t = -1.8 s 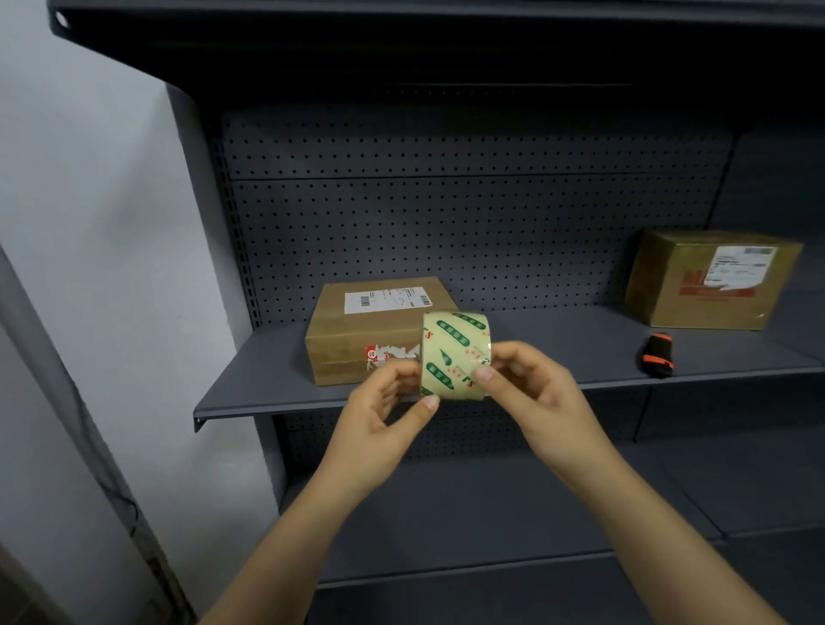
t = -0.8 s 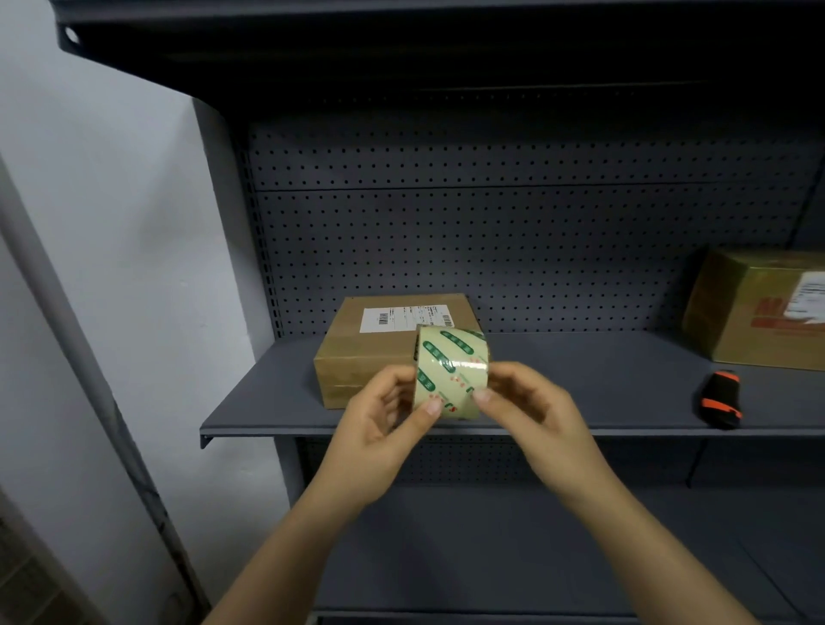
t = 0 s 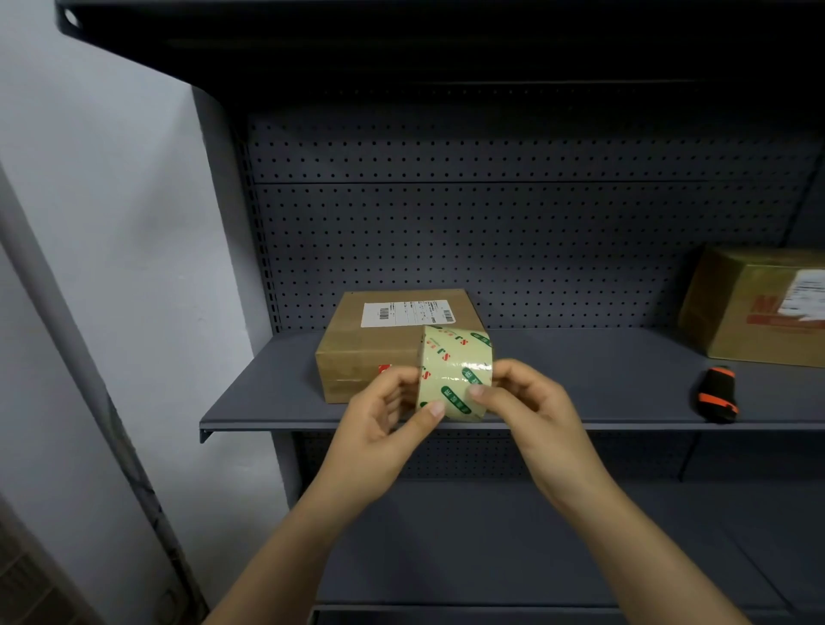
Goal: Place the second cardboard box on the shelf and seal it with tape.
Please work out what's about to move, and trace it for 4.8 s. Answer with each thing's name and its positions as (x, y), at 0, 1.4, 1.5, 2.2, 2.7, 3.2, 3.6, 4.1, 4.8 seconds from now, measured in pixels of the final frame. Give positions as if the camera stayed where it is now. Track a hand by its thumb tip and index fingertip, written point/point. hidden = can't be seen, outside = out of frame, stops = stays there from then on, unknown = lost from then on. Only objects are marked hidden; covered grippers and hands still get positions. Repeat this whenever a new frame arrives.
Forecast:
roll of clear tape with green print: (456, 372) (453, 388) (450, 390) (462, 389) (467, 390) (467, 401) (460, 406) (458, 407) (445, 406)
left hand: (445, 401)/(446, 379) (444, 405)/(444, 383) (442, 400)/(445, 376) (451, 406)/(456, 389) (454, 420)/(462, 416) (456, 402)/(466, 395) (442, 386)/(460, 394) (441, 384)/(457, 389) (444, 418)/(441, 394)
right hand: (470, 387)/(462, 382) (468, 415)/(466, 400) (467, 427)/(465, 412) (476, 418)/(473, 408) (476, 385)/(480, 345) (487, 396)/(479, 368) (486, 398)/(474, 374) (482, 414)/(479, 392) (470, 380)/(467, 387)

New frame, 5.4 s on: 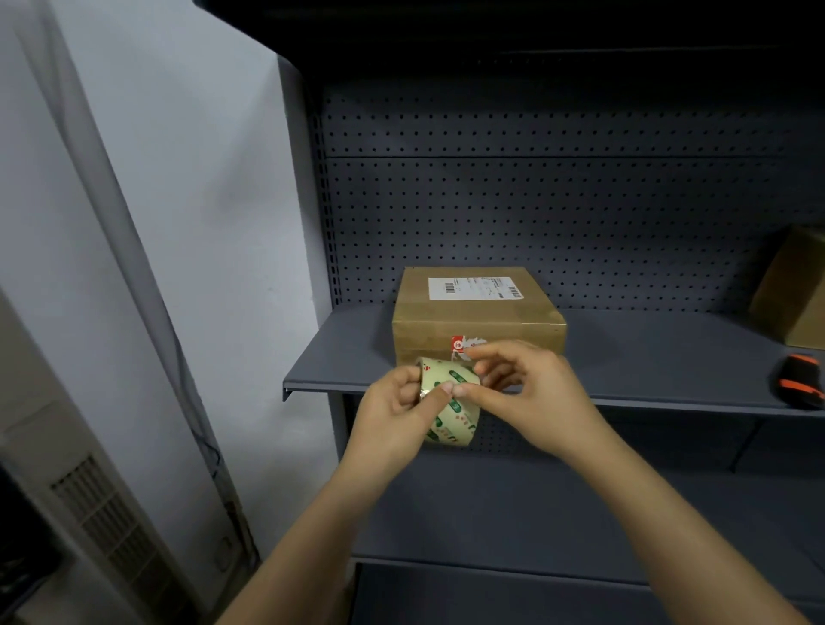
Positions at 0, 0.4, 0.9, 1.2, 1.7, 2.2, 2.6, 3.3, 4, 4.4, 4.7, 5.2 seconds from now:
roll of clear tape with green print: (449, 402) (435, 390) (462, 372) (452, 395) (414, 374) (399, 369) (419, 369) (419, 377) (414, 370) (418, 370) (415, 372) (420, 405)
left hand: (451, 385)/(450, 379) (431, 386)/(429, 374) (469, 377)/(460, 363) (453, 375)/(451, 381) (415, 328)/(424, 354) (407, 335)/(410, 351) (417, 329)/(421, 355) (417, 335)/(417, 363) (410, 328)/(411, 348) (412, 333)/(395, 338) (414, 331)/(394, 332) (411, 358)/(408, 361)
right hand: (455, 389)/(461, 355) (447, 366)/(446, 344) (476, 332)/(478, 339) (460, 349)/(462, 352) (438, 300)/(437, 304) (415, 280)/(413, 282) (424, 291)/(425, 294) (423, 304)/(425, 302) (410, 317)/(409, 310) (415, 325)/(411, 315) (418, 324)/(416, 313) (420, 328)/(419, 316)

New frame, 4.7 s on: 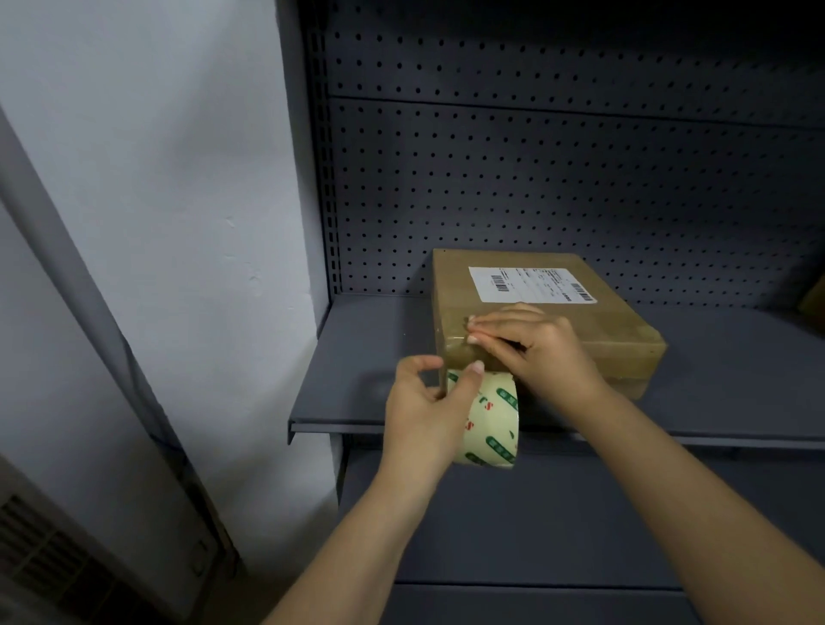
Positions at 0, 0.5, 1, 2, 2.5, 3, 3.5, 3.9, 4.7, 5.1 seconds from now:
roll of clear tape with green print: (483, 417) (498, 468) (518, 479) (646, 475) (767, 494) outside (798, 493) (807, 495) (794, 491) (796, 492)
black and orange utility knife: outside outside outside outside outside outside outside outside (797, 416) (780, 413)
flat cardboard box with white label: (539, 323) (545, 327) (567, 336) (653, 339) (717, 345) stops
left hand: (481, 361)/(448, 358) (480, 400)/(474, 402) (492, 408)/(490, 421) (633, 410)/(616, 408) (738, 441)/(736, 438) (805, 455)/(791, 452) (776, 438)/(767, 438) (779, 437)/(773, 445) (761, 436)/(766, 441) (765, 438)/(771, 442)
right hand: (474, 343)/(470, 327) (483, 352)/(479, 334) (496, 366)/(497, 345) (610, 380)/(612, 352) (777, 402)/(761, 366) outside outside outside outside outside/(813, 402)

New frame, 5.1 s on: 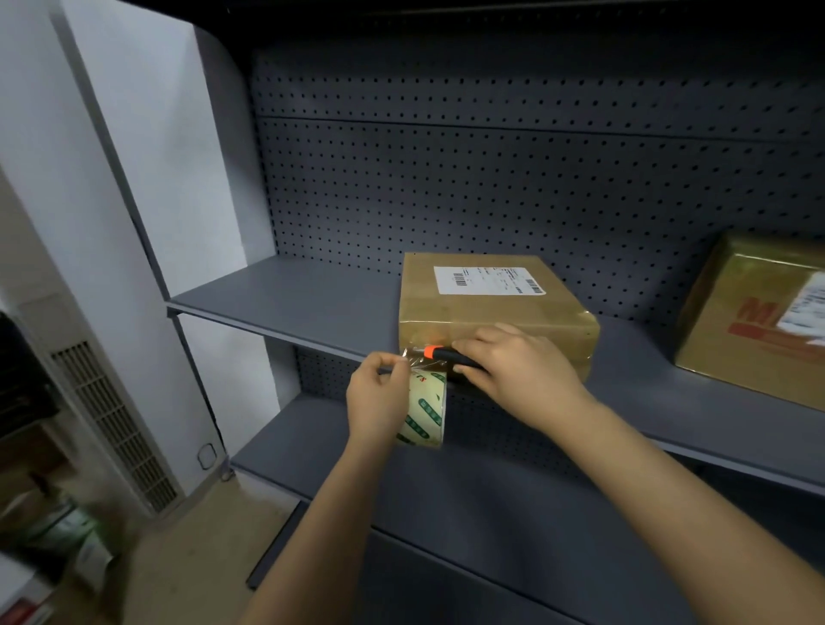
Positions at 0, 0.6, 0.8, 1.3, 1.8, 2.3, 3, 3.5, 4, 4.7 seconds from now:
roll of clear tape with green print: (420, 408) (422, 406) (422, 406) (424, 410) (413, 433) (380, 411) (316, 354) (336, 339) (341, 315) (369, 320)
black and orange utility knife: (458, 358) (512, 342) (494, 288) (486, 292) stops
left hand: (403, 359)/(411, 365) (405, 357)/(411, 364) (406, 355)/(411, 364) (408, 356)/(412, 369) (399, 382)/(401, 397) (367, 358)/(367, 372) (323, 318)/(326, 307) (329, 327)/(331, 339) (353, 300)/(350, 314) (392, 284)/(362, 301)
right hand: (455, 361)/(452, 341) (511, 360)/(514, 342) (497, 297)/(492, 273) (453, 308)/(448, 294) (424, 338)/(418, 307) (434, 348)/(411, 304) (343, 317)/(345, 324) (365, 292)/(367, 298) (385, 275)/(387, 282) (433, 284)/(431, 289)

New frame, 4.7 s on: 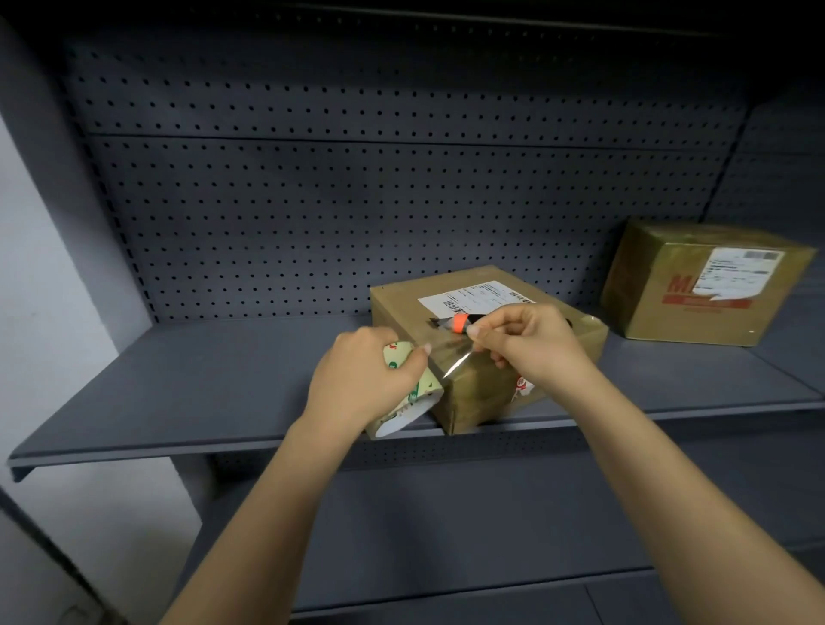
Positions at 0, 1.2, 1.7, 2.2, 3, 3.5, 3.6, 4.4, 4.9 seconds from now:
roll of clear tape with green print: (405, 390) (409, 409) (398, 397) (463, 421) (461, 451) (523, 445) (535, 441) (555, 455) (549, 450)
flat cardboard box with white label: (486, 341) (486, 341) (486, 341) (505, 342) (459, 332) (448, 341) (446, 341) (452, 348) (454, 346)
left hand: (424, 341)/(382, 368) (424, 344)/(399, 375) (398, 348)/(388, 382) (468, 371)/(444, 402) (461, 413)/(443, 452) (521, 423)/(488, 466) (531, 413)/(502, 462) (530, 404)/(532, 461) (529, 385)/(510, 396)
right hand: (469, 329)/(472, 336) (491, 340)/(480, 327) (447, 361)/(433, 346) (478, 370)/(488, 368) (478, 389)/(479, 363) (521, 381)/(511, 362) (524, 376)/(511, 357) (530, 373)/(514, 354) (518, 379)/(513, 354)

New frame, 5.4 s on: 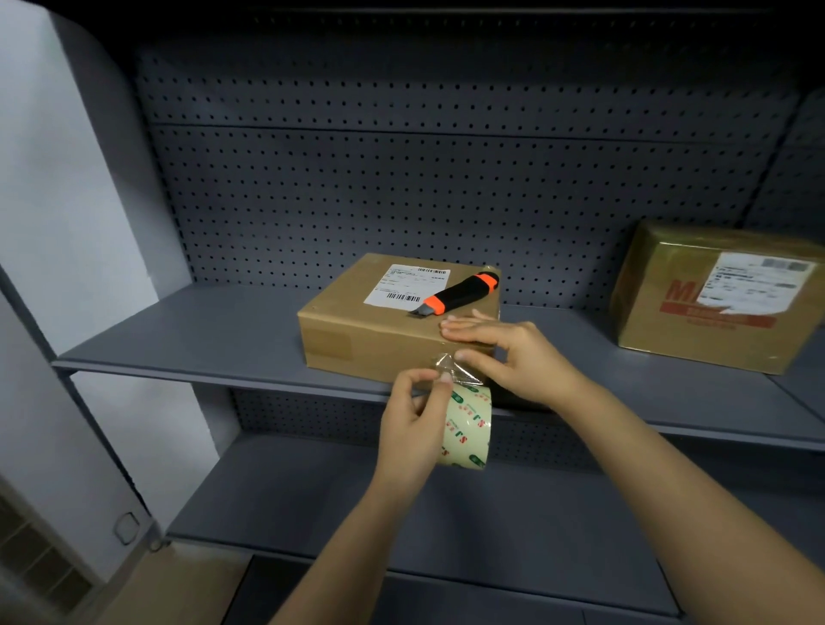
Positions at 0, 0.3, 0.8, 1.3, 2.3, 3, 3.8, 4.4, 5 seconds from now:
roll of clear tape with green print: (463, 425) (463, 421) (456, 421) (456, 422) (458, 424) (460, 424) (461, 425) (457, 434) (445, 450)
black and orange utility knife: (458, 294) (458, 294) (458, 294) (454, 296) (505, 380) (506, 376) (498, 300) (458, 303) (458, 303)
left hand: (449, 372)/(446, 377) (461, 376)/(448, 371) (454, 377)/(444, 373) (454, 380)/(442, 376) (456, 383)/(443, 377) (452, 382)/(445, 376) (455, 386)/(444, 378) (449, 396)/(443, 389) (436, 409)/(431, 403)
right hand: (456, 355)/(444, 327) (454, 363)/(446, 331) (454, 336)/(445, 313) (457, 304)/(442, 275) (496, 386)/(497, 372) (492, 375)/(494, 353) (493, 304)/(504, 299) (451, 353)/(443, 335) (467, 373)/(450, 329)

